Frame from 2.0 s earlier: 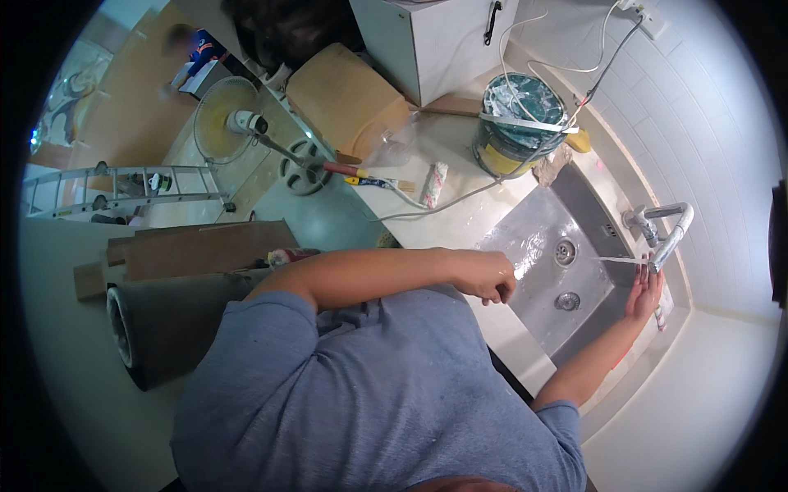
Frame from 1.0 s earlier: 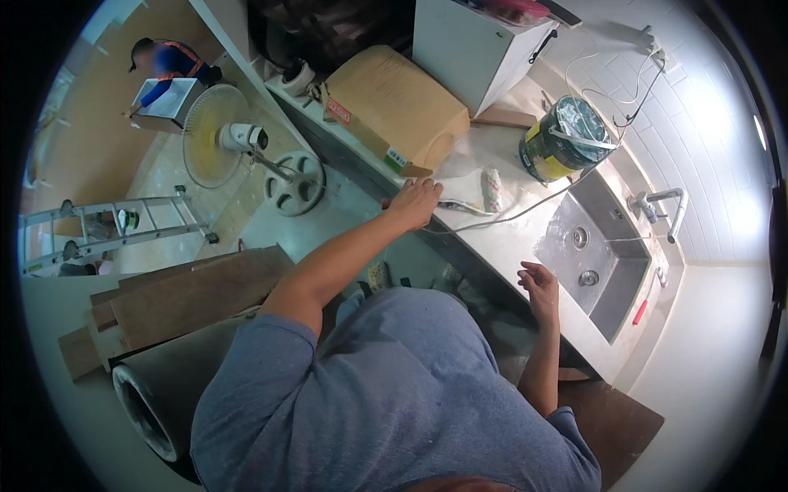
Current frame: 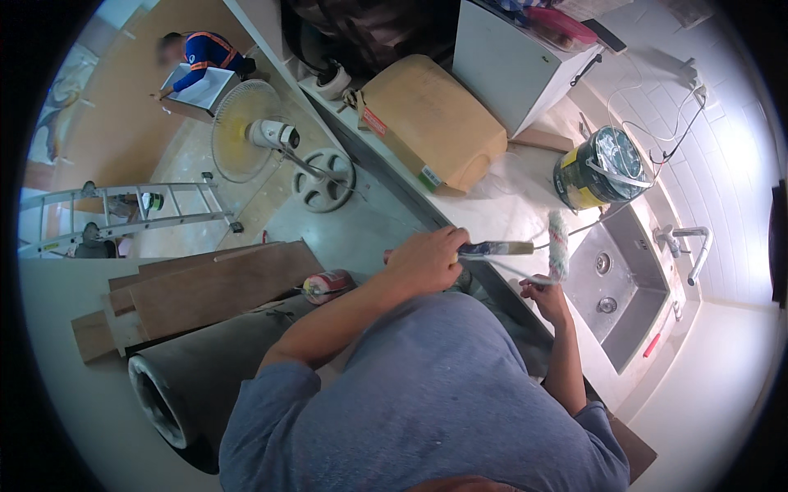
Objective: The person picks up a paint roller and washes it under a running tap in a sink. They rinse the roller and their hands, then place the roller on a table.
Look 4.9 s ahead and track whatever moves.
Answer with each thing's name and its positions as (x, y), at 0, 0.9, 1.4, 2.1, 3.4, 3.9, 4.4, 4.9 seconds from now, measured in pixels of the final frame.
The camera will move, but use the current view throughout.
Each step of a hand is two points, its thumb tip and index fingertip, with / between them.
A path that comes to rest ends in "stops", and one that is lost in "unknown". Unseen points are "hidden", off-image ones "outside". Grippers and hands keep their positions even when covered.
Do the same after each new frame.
small paint roller with red and yellow handle: (490, 261) (327, 287) (311, 278) (307, 287) (277, 264) (235, 249) (197, 236) (182, 199)
paintbrush with blue and yellow handle: (483, 248) (333, 292) (318, 283) (314, 292) (284, 267) (238, 240) (199, 226) (184, 191)
left hand: (452, 261)/(457, 245) (337, 302)/(339, 297) (329, 297)/(329, 289) (311, 311)/(306, 313) (293, 280)/(292, 289) (249, 246)/(251, 250) (208, 232)/(213, 233) (193, 197)/(198, 198)
right hand: (528, 287)/(525, 285) (495, 307)/(495, 308) (487, 303)/(499, 305) outside (123, 246)/(115, 265) (125, 182)/(125, 164) (148, 134)/(151, 134) (167, 147)/(168, 150)

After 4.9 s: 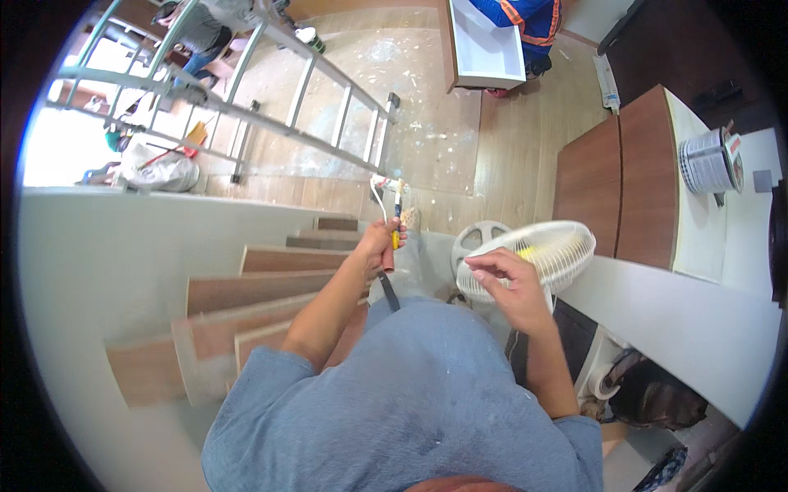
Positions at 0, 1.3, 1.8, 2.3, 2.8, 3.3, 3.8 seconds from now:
small paint roller with red and yellow handle: (384, 218) (319, 139) (333, 80) (331, 11) outside outside outside
paintbrush with blue and yellow handle: (398, 212) (417, 86) (406, 26) (323, 24) (325, 10) outside outside
left hand: (398, 221)/(402, 226) (321, 157)/(317, 159) (330, 93)/(333, 97) (328, 12)/(342, 22) (335, 0)/(332, 5) outside outside
right hand: (480, 275)/(473, 263) (414, 79)/(420, 82) (406, 31)/(406, 35) (337, 21)/(331, 26) outside outside outside

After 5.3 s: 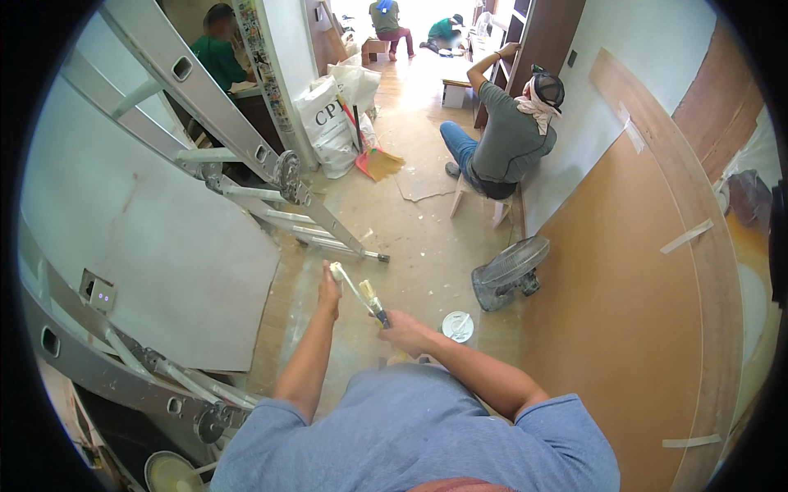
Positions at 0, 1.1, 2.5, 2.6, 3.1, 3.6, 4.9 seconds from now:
small paint roller with red and yellow handle: (358, 295) (338, 328) (316, 335) (330, 328) (346, 321) (369, 318) (237, 475)
paintbrush with blue and yellow handle: (382, 316) (359, 336) (339, 337) (343, 325) (367, 321) (410, 320) (256, 469)
left hand: (325, 263)/(334, 267) (307, 306)/(326, 315) (277, 307)/(293, 313) (291, 312)/(316, 321) (281, 325)/(309, 319) (299, 327)/(306, 341) outside
right hand: (381, 332)/(383, 326) (363, 346)/(368, 347) (345, 347)/(348, 346) (347, 334)/(351, 334) (363, 334)/(365, 333) (397, 332)/(391, 327) (255, 472)/(256, 472)

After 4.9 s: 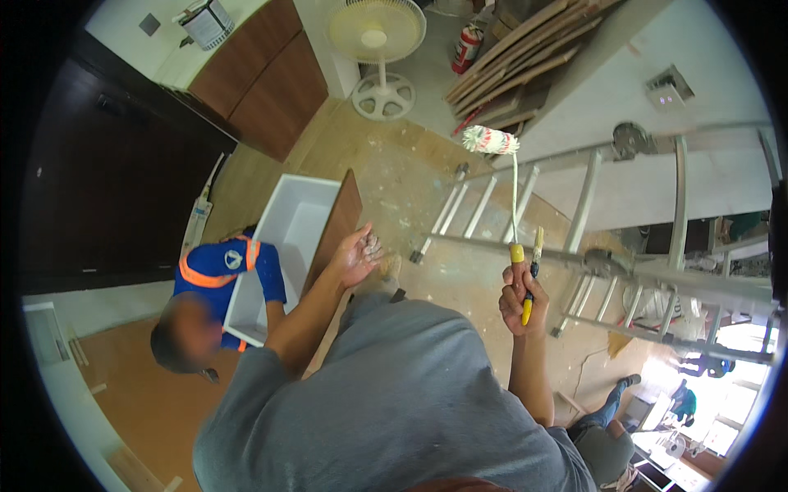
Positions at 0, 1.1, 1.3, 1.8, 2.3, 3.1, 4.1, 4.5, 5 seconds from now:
small paint roller with red and yellow handle: (515, 224) outside outside outside outside outside outside outside outside
paintbrush with blue and yellow handle: (533, 273) outside outside outside outside outside outside outside outside
left hand: (368, 224)/(367, 245) outside outside outside outside outside outside outside outside
right hand: (533, 273)/(515, 255) outside outside outside outside outside outside outside outside

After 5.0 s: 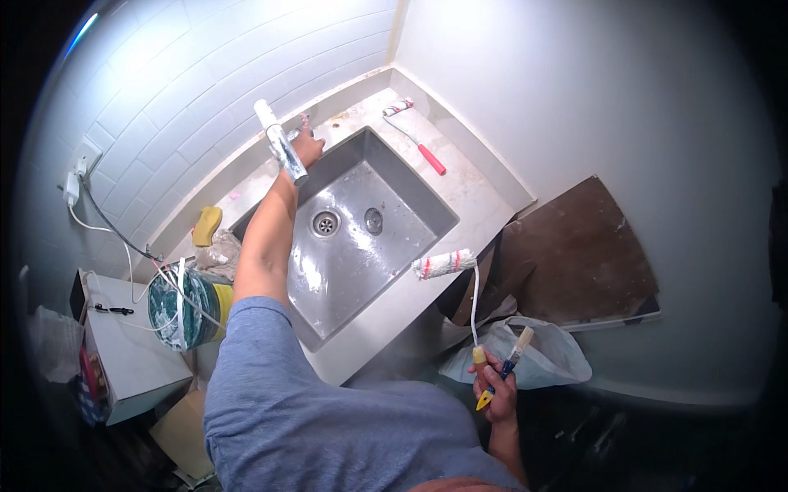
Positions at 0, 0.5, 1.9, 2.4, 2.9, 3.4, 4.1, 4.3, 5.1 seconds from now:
small paint roller with red and yellow handle: (474, 331) (375, 262) (343, 244) stops
paintbrush with blue and yellow handle: (507, 367) (419, 285) (375, 277) (374, 272) (382, 266) (382, 277) (391, 279) (392, 276) (386, 282)
left hand: (322, 140)/(301, 115) (332, 182)/(346, 195) (306, 170)/(324, 179) (306, 170)/(324, 174) (317, 169)/(322, 169) (311, 178)/(321, 175) (336, 180)/(326, 191) (331, 185)/(330, 183) (332, 171)/(326, 181)
right hand: (489, 368)/(481, 349) (398, 295)/(398, 279) (357, 286)/(361, 266) (361, 284)/(364, 269) (364, 282)/(365, 264) (378, 286)/(379, 273) (396, 284)/(392, 257) (399, 284)/(395, 256) (400, 289)/(388, 262)

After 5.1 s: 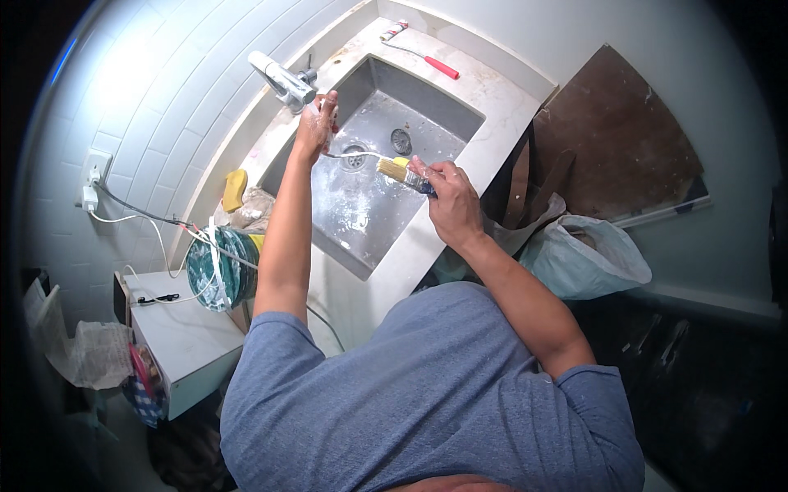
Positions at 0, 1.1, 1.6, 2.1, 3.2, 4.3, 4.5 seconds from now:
left hand: (336, 96)/(335, 109) (329, 92)/(333, 112) (330, 98)/(331, 110) (332, 96)/(331, 104) (318, 117)/(328, 115) (319, 92)/(322, 117) (323, 93)/(325, 114)
right hand: (435, 189)/(415, 162) (431, 193)/(411, 167) (430, 193)/(409, 168) (433, 193)/(412, 166) (424, 194)/(418, 179) (427, 204)/(411, 177) (428, 201)/(414, 179)

